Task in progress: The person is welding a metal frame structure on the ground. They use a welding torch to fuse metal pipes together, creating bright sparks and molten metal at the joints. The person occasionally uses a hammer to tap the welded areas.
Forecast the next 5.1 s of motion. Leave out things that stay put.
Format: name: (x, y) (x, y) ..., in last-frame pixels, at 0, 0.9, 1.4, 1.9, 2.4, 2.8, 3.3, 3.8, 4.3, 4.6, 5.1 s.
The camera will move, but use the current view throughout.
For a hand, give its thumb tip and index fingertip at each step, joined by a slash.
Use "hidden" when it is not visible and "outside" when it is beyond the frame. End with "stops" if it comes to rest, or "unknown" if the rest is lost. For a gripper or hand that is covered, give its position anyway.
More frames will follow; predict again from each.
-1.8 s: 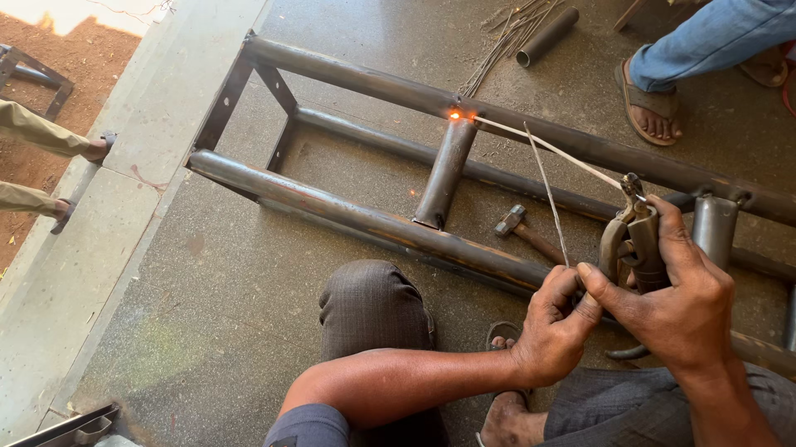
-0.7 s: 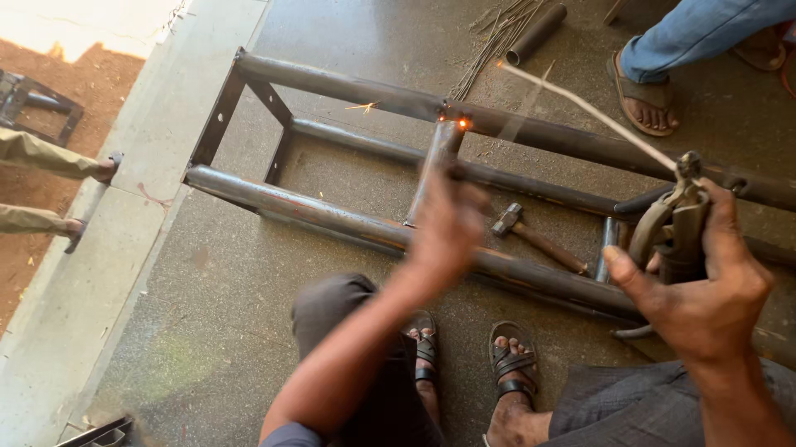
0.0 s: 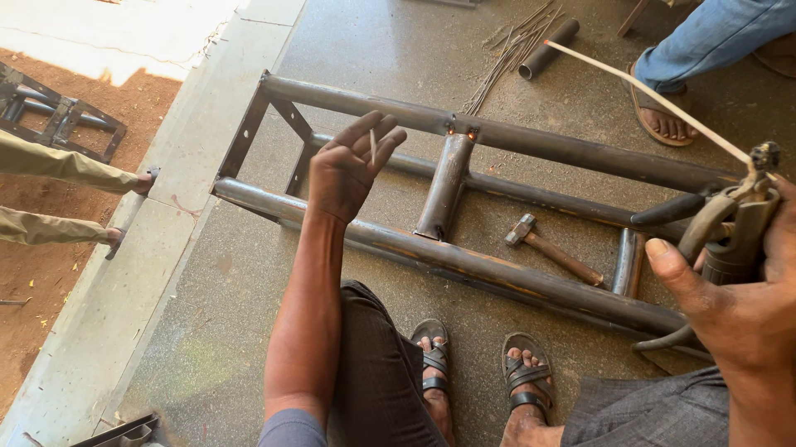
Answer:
welding electrode holder with electrode: (736, 226) (736, 258) (700, 265) (688, 281) (650, 281) (635, 276) (637, 275) (630, 276) (621, 273) (621, 271) (630, 274)
thin metal filler rod: (373, 145) (381, 121) (395, 119) (394, 117) (390, 120) stops
left hand: (362, 154)/(376, 115) (362, 103)/(372, 111) (373, 100)/(376, 106) (372, 99)/(373, 105) (369, 104)/(371, 111) stops
right hand: (652, 252)/(716, 217) (657, 282)/(696, 285) (629, 291)/(695, 247) (625, 323)/(677, 249) (603, 318)/(648, 245) (589, 308)/(640, 233) (590, 309)/(648, 232) (586, 311)/(639, 231) (581, 311)/(635, 235) (578, 308)/(632, 236) (587, 310)/(641, 232)

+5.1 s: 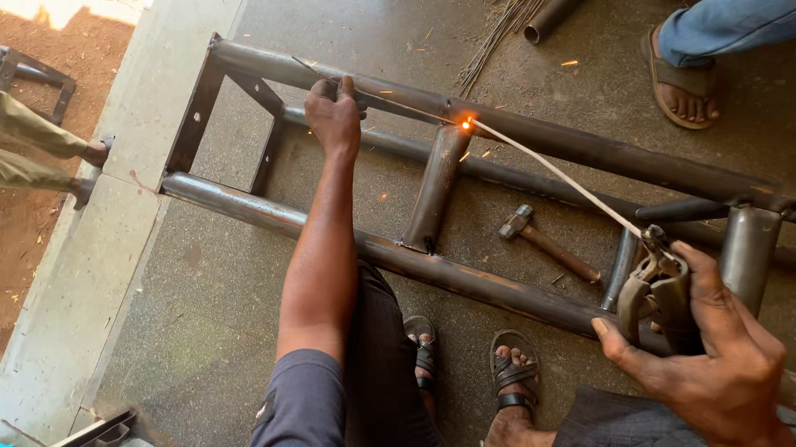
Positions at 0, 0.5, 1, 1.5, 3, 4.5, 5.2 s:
welding electrode holder with electrode: (655, 291) (652, 290) (661, 291) (635, 283) (631, 282) (622, 278) (632, 281)
left hand: (346, 74)/(349, 81) (345, 75)/(350, 83) (347, 73)/(352, 85) (350, 76)/(354, 87) (379, 86)/(354, 90) (378, 86)/(355, 88) (360, 73)/(356, 81)
right hand: (602, 328)/(674, 242) (601, 327)/(669, 242) (601, 325)/(682, 239) (585, 318)/(653, 235) (581, 319)/(643, 237) (575, 311)/(629, 232) (584, 320)/(644, 233)

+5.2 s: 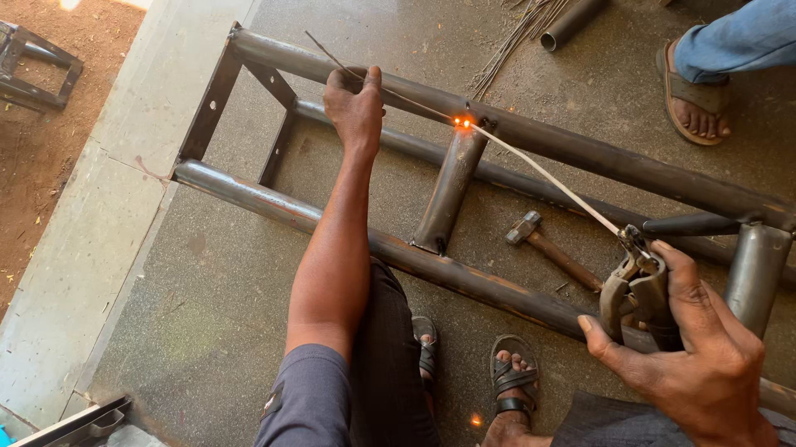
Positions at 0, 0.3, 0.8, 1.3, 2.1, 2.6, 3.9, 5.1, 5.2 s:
thin metal filler rod: (377, 86) (375, 84) (370, 85) (365, 86) (349, 79) (376, 89) (380, 84) stops
left hand: (374, 67)/(368, 75) (371, 65)/(364, 78) (368, 63)/(363, 73) (360, 63)/(358, 74) (341, 66)/(343, 74) (376, 84)/(373, 92) (383, 77)/(375, 87) (385, 77)/(382, 87) (385, 76)/(383, 86)
right hand: (588, 325)/(653, 242) (590, 325)/(655, 242) (587, 311)/(646, 237) (583, 317)/(647, 236) (587, 313)/(652, 234) stops

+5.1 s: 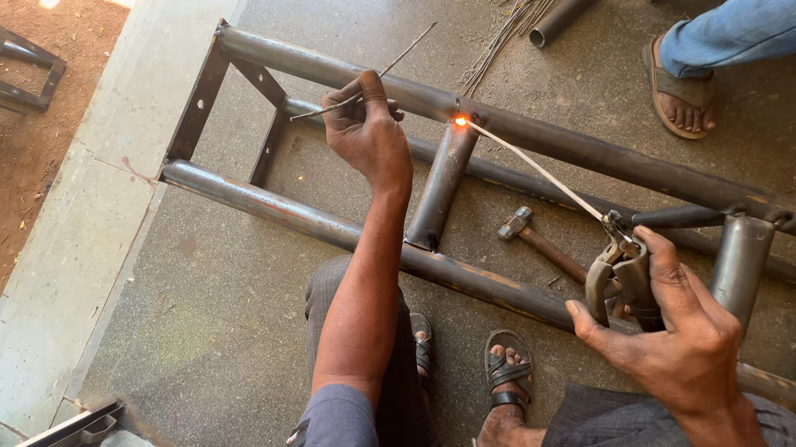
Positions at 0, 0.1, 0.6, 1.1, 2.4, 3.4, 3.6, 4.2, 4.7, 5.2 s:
welding electrode holder with electrode: (622, 273) (622, 273) (620, 273) (626, 276) (614, 287) (620, 278) stops
right hand: (575, 306)/(639, 225) (575, 307)/(639, 227) (576, 304)/(636, 229) (578, 310)/(641, 231) (565, 308)/(627, 242) (574, 310)/(635, 233) (576, 309)/(634, 234) (576, 309)/(634, 238) (577, 306)/(640, 229) (576, 306)/(636, 229)

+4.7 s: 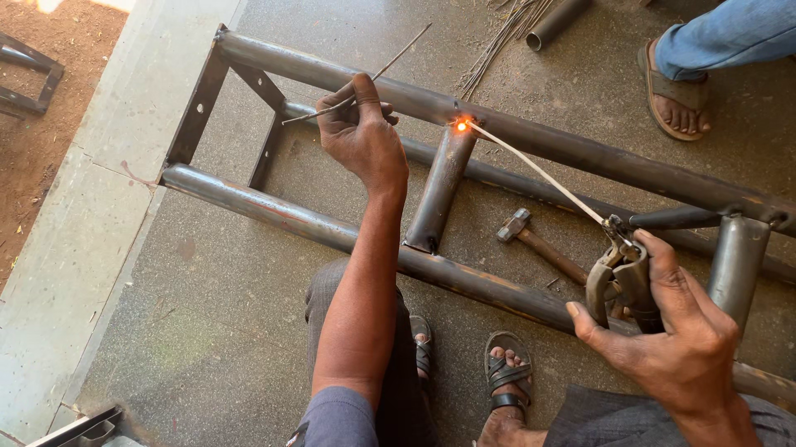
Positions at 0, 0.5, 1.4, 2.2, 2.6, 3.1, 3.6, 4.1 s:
right hand: (576, 308)/(638, 231) (575, 309)/(633, 232) (572, 310)/(636, 234) (571, 312)/(633, 238) (568, 311)/(626, 236) (573, 311)/(637, 238) (567, 310)/(625, 237) (566, 308)/(623, 237)

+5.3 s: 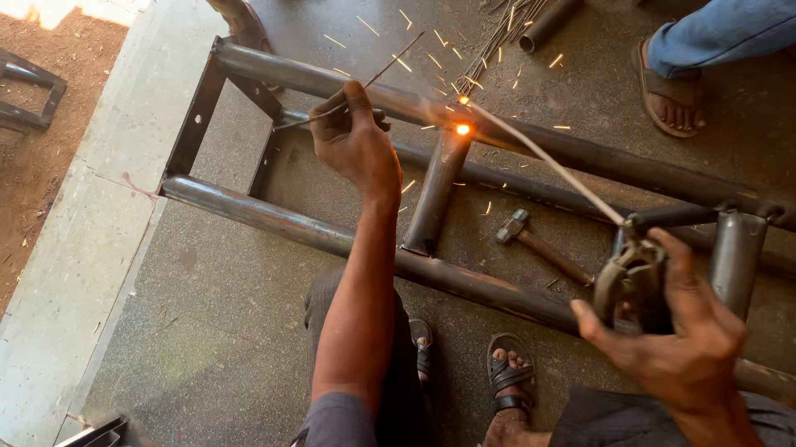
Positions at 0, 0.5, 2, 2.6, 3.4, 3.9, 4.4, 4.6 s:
welding electrode holder with electrode: (632, 281) (721, 293) (671, 382) (631, 410) (627, 409) stops
thin metal filler rod: (357, 91) (325, 97) (329, 186) (351, 199) stops
left hand: (351, 84)/(354, 92) (319, 86)/(327, 81) (355, 191)/(324, 190) (356, 192)/(324, 196) (352, 187)/(323, 192) stops
right hand: (578, 304)/(662, 226) (655, 318)/(696, 302) (614, 405)/(691, 340) (583, 440)/(643, 360) stops

